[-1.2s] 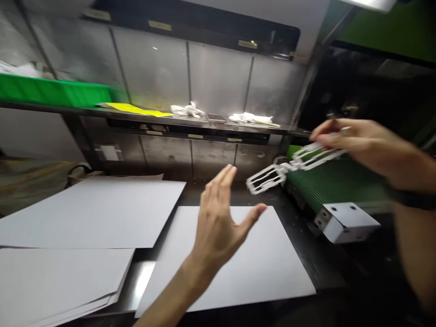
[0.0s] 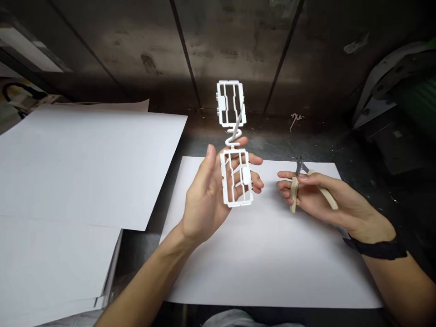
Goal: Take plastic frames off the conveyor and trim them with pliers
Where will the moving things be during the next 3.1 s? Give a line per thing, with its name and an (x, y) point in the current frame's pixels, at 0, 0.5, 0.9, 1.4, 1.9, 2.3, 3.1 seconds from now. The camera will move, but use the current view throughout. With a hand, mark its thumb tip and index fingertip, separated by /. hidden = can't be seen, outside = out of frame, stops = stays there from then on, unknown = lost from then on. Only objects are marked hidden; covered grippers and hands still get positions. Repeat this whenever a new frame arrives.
cutting pliers with cream handles: (303, 182) (302, 180) (304, 179) (289, 177) (311, 170) (317, 174) (305, 187)
white plastic frame: (236, 177) (238, 178) (256, 200) (254, 197) (249, 190) (245, 192) (256, 190)
white plastic frame: (231, 104) (236, 111) (293, 126) (287, 130) (253, 124) (244, 127) (287, 132)
white squiggly plastic sprue: (233, 137) (237, 139) (271, 167) (264, 172) (250, 156) (244, 157) (269, 165)
left hand: (213, 142)/(251, 142) (216, 146)/(254, 148) (243, 160)/(279, 185) (255, 164)/(279, 178) (267, 171)/(257, 152) (233, 145)/(255, 154) (281, 184)/(275, 164)
right hand: (295, 180)/(283, 178) (298, 171)/(281, 176) (296, 177)/(279, 177) (269, 181)/(271, 181) (291, 170)/(289, 180) (289, 194)/(286, 180) (283, 190)/(281, 182)

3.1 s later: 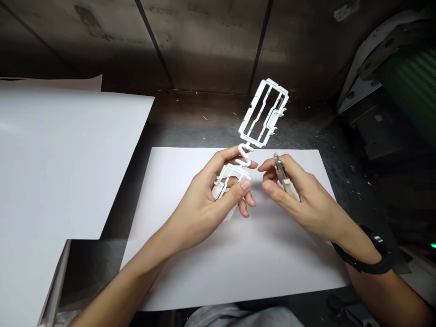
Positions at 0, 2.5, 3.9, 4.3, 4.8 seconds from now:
cutting pliers with cream handles: (285, 179) (280, 207) (310, 157) (311, 156) (296, 163)
white plastic frame: (229, 186) (232, 196) (229, 184) (226, 186) hidden
white plastic frame: (264, 114) (285, 160) (274, 170) (275, 172) (261, 180)
white squiggly plastic sprue: (245, 155) (261, 180) (275, 127) (265, 136) (256, 141)
left hand: (257, 178)/(252, 153) (262, 200)/(267, 177) (209, 136)/(244, 146) (229, 157)/(240, 159) (246, 165)/(247, 154)
right hand: (261, 183)/(260, 175) (266, 216)/(298, 224) (283, 160)/(294, 183) (281, 161)/(292, 182) (270, 177)/(276, 189)

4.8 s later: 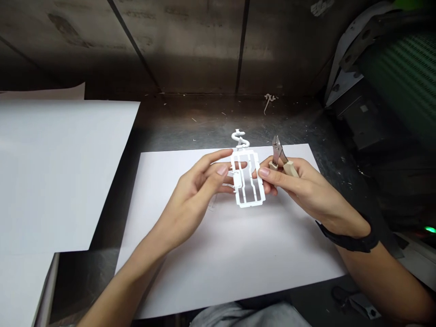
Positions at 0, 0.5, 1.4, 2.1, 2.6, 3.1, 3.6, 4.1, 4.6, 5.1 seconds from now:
cutting pliers with cream handles: (281, 159) (276, 164) (272, 184) (274, 188) (271, 194) (269, 201) (265, 199) (284, 166) (277, 176) (298, 145)
white plastic frame: hidden hidden (219, 188) (224, 194) (225, 199) (223, 201) (223, 201) (222, 197) (228, 200) (214, 191)
white plastic frame: (247, 178) (242, 183) (223, 181) (227, 188) (228, 194) (226, 197) (226, 197) (225, 193) (231, 196) (216, 190)
white squiggly plastic sprue: (240, 140) (237, 144) (247, 156) (257, 168) (252, 175) (251, 181) (250, 180) (251, 177) (249, 185) (268, 164)
left hand: (230, 164)/(233, 153) (224, 164)/(234, 158) (245, 185)/(246, 153) (250, 193)/(255, 163) (253, 197)/(259, 167) (253, 199)/(260, 172) (252, 199)/(258, 174) (255, 199)/(258, 175) (259, 209)/(258, 193) (220, 158)/(229, 151)
right hand: (256, 175)/(264, 187) (251, 181)/(258, 191) (259, 186)/(265, 195) (258, 192)/(265, 201) (253, 200)/(262, 212) (250, 206)/(261, 222) (253, 204)/(273, 216) (260, 174)/(260, 175) (249, 185)/(248, 178) (269, 159)/(272, 161)

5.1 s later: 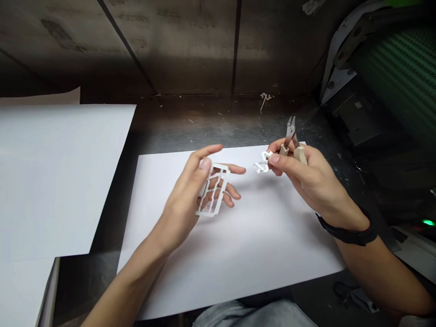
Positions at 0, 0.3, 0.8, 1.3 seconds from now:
left hand: (215, 159)/(225, 151) (186, 145)/(219, 143) (179, 142)/(221, 143) (190, 146)/(217, 147)

